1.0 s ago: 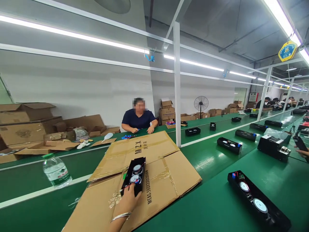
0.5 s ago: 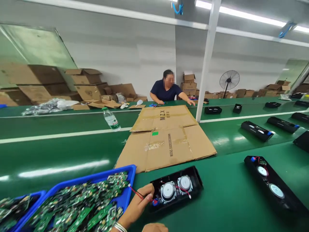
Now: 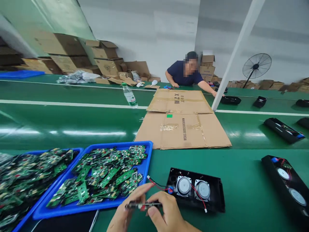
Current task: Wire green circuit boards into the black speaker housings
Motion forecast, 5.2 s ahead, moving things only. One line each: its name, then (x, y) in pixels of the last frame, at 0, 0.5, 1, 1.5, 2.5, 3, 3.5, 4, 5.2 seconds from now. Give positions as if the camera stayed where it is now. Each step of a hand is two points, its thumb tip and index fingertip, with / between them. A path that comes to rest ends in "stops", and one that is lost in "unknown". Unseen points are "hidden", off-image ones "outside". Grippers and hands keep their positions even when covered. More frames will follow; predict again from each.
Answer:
green circuit board: (143, 205) (132, 197) (143, 191) (150, 186) (146, 195) (147, 195) (151, 191) (172, 214) (178, 191)
left hand: (134, 197)/(149, 184) (132, 195)/(142, 193) (143, 187)/(152, 184) (151, 194)/(156, 182) (149, 190)/(152, 196) (150, 195)/(155, 193) (152, 200)/(156, 195) (172, 219)/(176, 201) (181, 191)/(184, 191)
right hand: (150, 209)/(143, 208) (154, 187)/(155, 176) (158, 181)/(155, 183) (159, 188)/(162, 196) (156, 191)/(156, 195) (155, 190)/(154, 195) (155, 191)/(155, 200) (204, 198)/(200, 197) (188, 189)/(186, 189)

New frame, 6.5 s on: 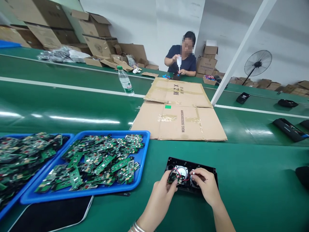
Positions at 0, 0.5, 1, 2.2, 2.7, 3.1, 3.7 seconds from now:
green circuit board: (175, 179) (178, 176) (178, 175) (182, 173) (185, 177) (188, 178) (191, 177)
left hand: (178, 180)/(178, 175) (180, 177)/(182, 176) (179, 178)/(182, 176) (183, 179)/(184, 171) (186, 176)/(182, 177) (188, 179)/(190, 180) (192, 182)/(191, 183)
right hand: (193, 174)/(190, 175) (187, 181)/(183, 185) (186, 180)/(184, 186) (185, 178)/(181, 175) (190, 176)/(187, 178) (196, 172)/(192, 173) (200, 177)/(194, 178)

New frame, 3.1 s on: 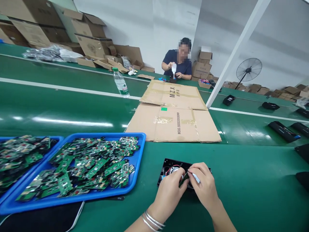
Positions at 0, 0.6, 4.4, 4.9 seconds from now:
black speaker housing: hidden hidden (185, 148) (192, 189)
right hand: (192, 172)/(187, 173) (196, 177)/(190, 178) (194, 153)/(190, 154) (182, 197)/(185, 203)

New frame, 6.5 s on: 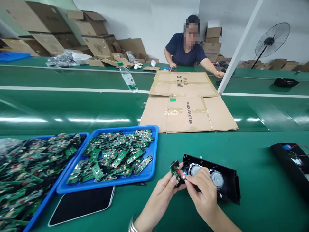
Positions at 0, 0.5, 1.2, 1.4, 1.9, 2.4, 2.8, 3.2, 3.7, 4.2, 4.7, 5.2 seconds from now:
green circuit board: (176, 174) (180, 177) (181, 183) (182, 184) (187, 188) (196, 177) (199, 175) (198, 176) (199, 175) (198, 174) (200, 179) (199, 179)
left hand: (176, 176)/(184, 166) (183, 184)/(188, 170) (187, 192)/(194, 187) (186, 193)/(189, 181) (193, 192)/(192, 183) (200, 181)/(201, 172) (203, 178)/(205, 176) (202, 178)/(208, 182) (204, 178)/(207, 177) (204, 176)/(204, 172) (204, 181)/(207, 175) (202, 181)/(208, 176)
right hand: (190, 179)/(184, 181) (190, 181)/(185, 183) (189, 182)/(184, 187) (198, 182)/(194, 180) (206, 172)/(202, 167) (211, 176)/(207, 177) (208, 179)/(204, 184) (206, 180)/(204, 183) (211, 178)/(207, 170) (218, 194)/(213, 196) (213, 178)/(211, 175) (214, 175)/(211, 176)

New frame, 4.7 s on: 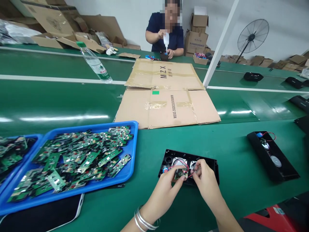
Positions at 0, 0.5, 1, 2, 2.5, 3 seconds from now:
left hand: (185, 175)/(188, 169) (183, 176)/(189, 170) (180, 171)/(183, 165) (182, 171)/(188, 169) (180, 171)/(185, 171) (182, 175)/(183, 164)
right hand: (194, 171)/(193, 169) (195, 168)/(192, 169) (190, 167)/(187, 170) (188, 171)/(185, 174) (187, 169)/(182, 168) (209, 160)/(204, 157)

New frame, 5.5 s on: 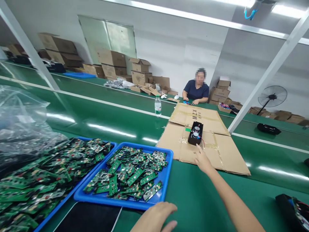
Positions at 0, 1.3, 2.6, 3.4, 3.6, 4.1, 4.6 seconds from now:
black speaker housing: (196, 133) (197, 180) (213, 217) stops
green circuit board: hidden hidden (152, 205) (169, 210) (171, 210) (169, 220) (199, 229)
left hand: (175, 224)/(182, 215) (150, 181)/(151, 181) (149, 203)/(157, 199) (170, 216)/(175, 202) (172, 218)/(177, 205) (169, 226)/(172, 212) (203, 231)/(203, 225)
right hand: (195, 158)/(193, 154) (199, 196)/(201, 197) (168, 208)/(161, 211) (177, 206)/(181, 221) (177, 207)/(182, 220) (199, 203)/(193, 200) (227, 224)/(225, 228)

